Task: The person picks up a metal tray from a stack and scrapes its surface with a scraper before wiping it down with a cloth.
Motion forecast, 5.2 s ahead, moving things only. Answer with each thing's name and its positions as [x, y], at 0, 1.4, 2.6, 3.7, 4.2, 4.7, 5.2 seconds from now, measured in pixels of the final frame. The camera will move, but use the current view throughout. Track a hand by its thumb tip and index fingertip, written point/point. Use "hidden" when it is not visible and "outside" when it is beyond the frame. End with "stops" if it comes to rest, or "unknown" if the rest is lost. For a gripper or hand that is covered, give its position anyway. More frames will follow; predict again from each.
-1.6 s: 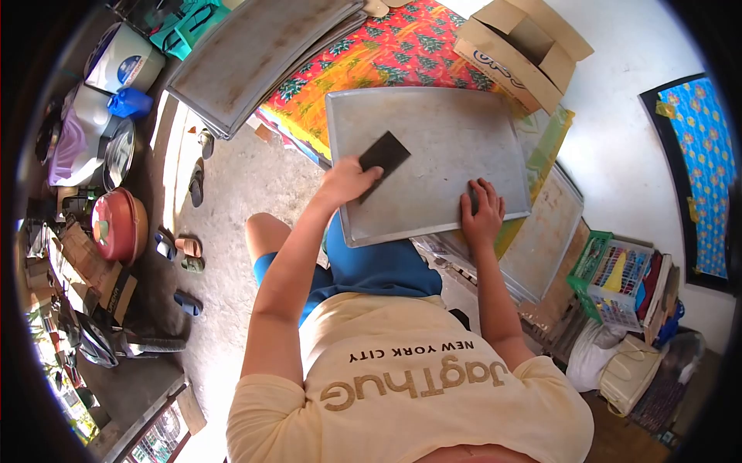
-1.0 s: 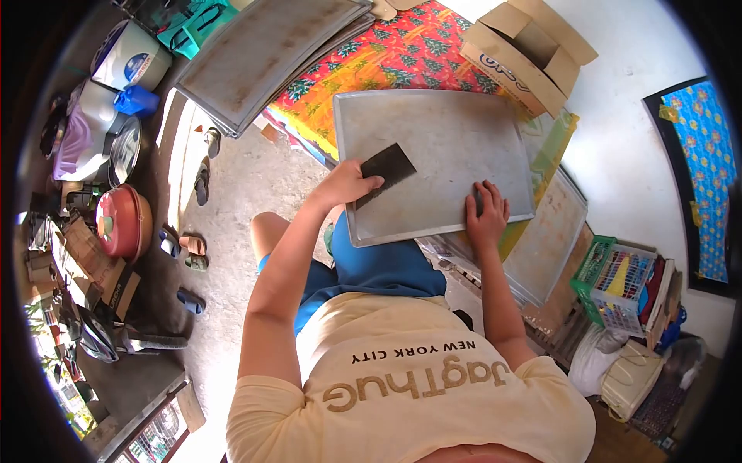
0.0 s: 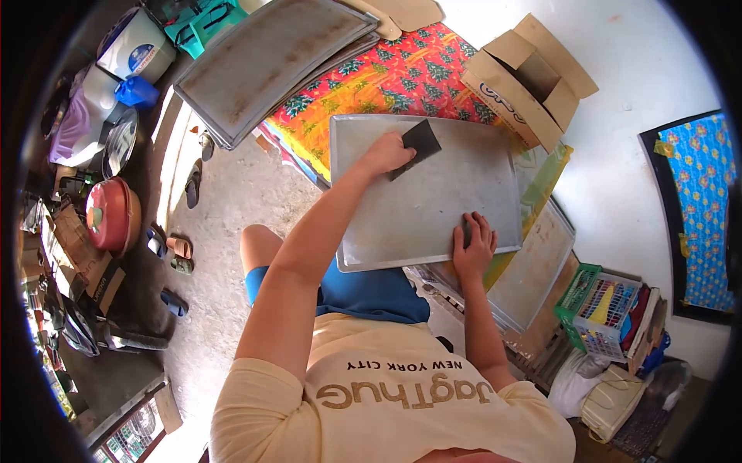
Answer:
silver metal baking tray: hidden hidden [420, 195] [406, 204] stops
flat black scraper: [417, 145] [420, 140] [433, 209] [378, 166] [373, 172] [375, 158] [361, 165]
left hand: [414, 151]/[402, 152] [414, 144]/[405, 143] [390, 249]/[389, 216] [330, 268]/[329, 236] stops

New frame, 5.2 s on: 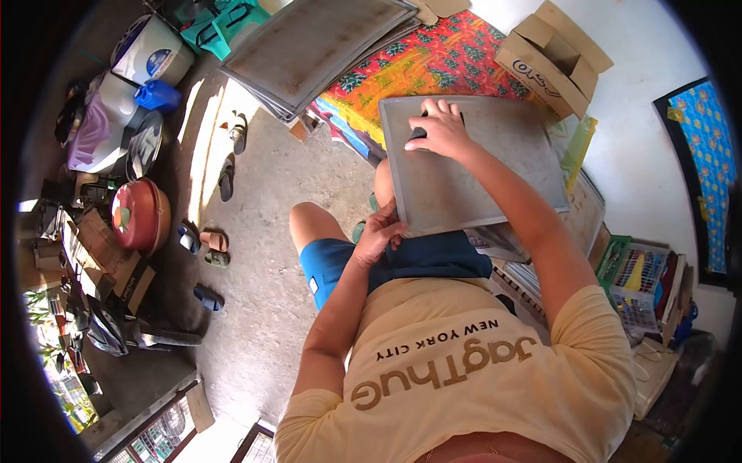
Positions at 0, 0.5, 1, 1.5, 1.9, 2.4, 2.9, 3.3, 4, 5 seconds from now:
flat black scraper: [425, 128] [428, 124] [435, 112] [427, 105] [428, 106] [450, 176] [459, 164] [459, 162] [474, 174] [447, 185]
right hand: [412, 144]/[417, 126] [411, 142]/[416, 128] [407, 130]/[414, 120] [403, 116]/[407, 107] [400, 122]/[404, 111] [424, 192]/[430, 180] [427, 174]/[432, 163] [424, 175]/[432, 165] [439, 187]/[445, 175] [418, 203]/[424, 191]

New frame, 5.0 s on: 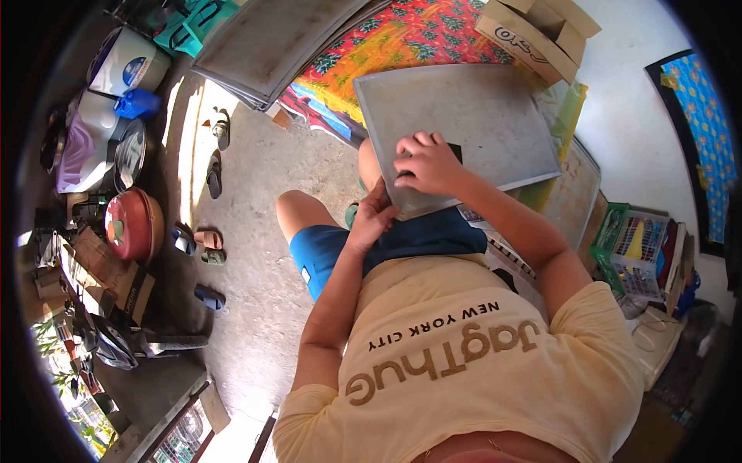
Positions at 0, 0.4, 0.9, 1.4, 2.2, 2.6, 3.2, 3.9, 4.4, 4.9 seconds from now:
flat black scraper: [432, 160] [441, 167] [444, 165] [444, 162] [443, 159] [508, 135] [493, 129] [485, 145] [486, 150] [538, 135]
right hand: [403, 181]/[408, 168] [429, 155]/[436, 135] [438, 182]/[456, 138] [436, 181]/[457, 130] [434, 176]/[452, 130] [497, 133]/[522, 116] [486, 138]/[494, 119] [483, 155]/[483, 134] [483, 161]/[483, 140] [531, 134]/[546, 123]

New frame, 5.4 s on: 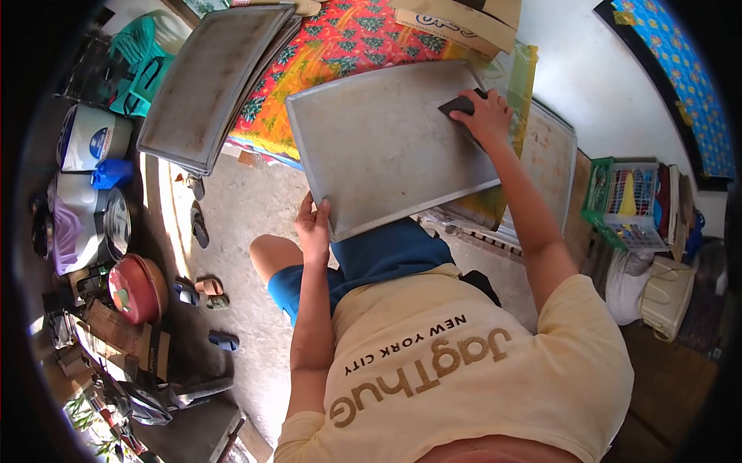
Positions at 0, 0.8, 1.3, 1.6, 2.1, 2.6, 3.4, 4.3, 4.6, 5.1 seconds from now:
flat black scraper: [460, 109] [446, 97] [429, 93] [416, 81] [420, 85] [419, 87] [419, 85] [436, 156] [423, 162] [412, 165]
right hand: [454, 115]/[462, 97] [437, 106]/[445, 89] [424, 103]/[431, 85] [411, 92]/[416, 75] [409, 88]/[415, 76] [404, 88]/[412, 78] [390, 88]/[396, 73] [406, 168]/[413, 154] [395, 172]/[402, 157] [388, 168]/[404, 155]

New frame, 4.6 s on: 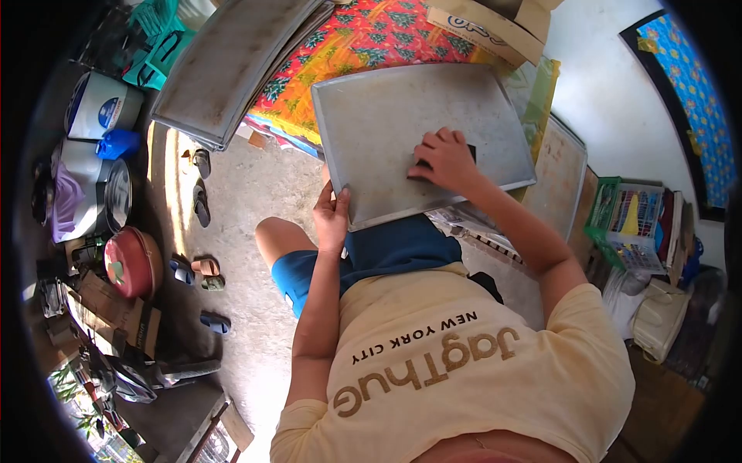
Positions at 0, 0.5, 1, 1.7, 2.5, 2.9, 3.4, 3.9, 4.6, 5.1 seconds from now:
silver metal baking tray: [420, 140] [422, 140] [422, 139] [420, 139] [421, 141] [439, 136] [432, 134] stops
flat black scraper: [445, 160] [435, 162] [511, 183] [509, 187] [509, 168] [457, 168] [450, 136] [455, 147] [461, 153] [459, 145]
left hand: [345, 189]/[338, 178] [344, 188]/[336, 177] [345, 185]/[336, 174] [344, 185]/[337, 176] [344, 186]/[329, 175] [432, 209]/[439, 169] [442, 151]/[436, 148] [444, 159]/[439, 157] stops
right hand: [417, 167]/[425, 152] [411, 162]/[427, 151] [498, 156]/[513, 156] [489, 166]/[503, 162] [495, 140]/[505, 139] [477, 157]/[477, 147] [511, 157]/[522, 146] [506, 162]/[515, 153] unknown

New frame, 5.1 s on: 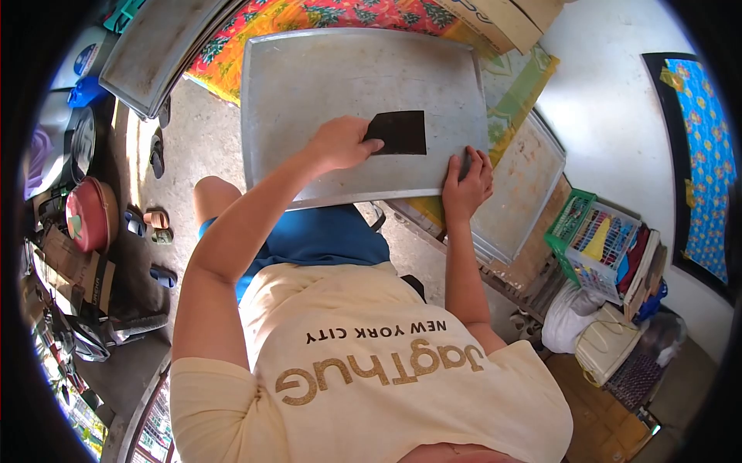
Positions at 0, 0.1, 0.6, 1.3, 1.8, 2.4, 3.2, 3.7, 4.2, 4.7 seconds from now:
flat black scraper: [398, 132] [400, 143] [371, 151] [360, 153] [378, 162] [412, 141] [430, 149] [438, 136] [449, 151] [455, 147]
left hand: [378, 151]/[373, 146] [379, 151]/[374, 146] [349, 166]/[340, 166] [339, 169]/[331, 169] [358, 170]/[347, 169] [393, 156]/[384, 153] [412, 158]/[401, 155] [420, 153]/[408, 151] [429, 158]/[417, 154] [435, 151]/[422, 147]

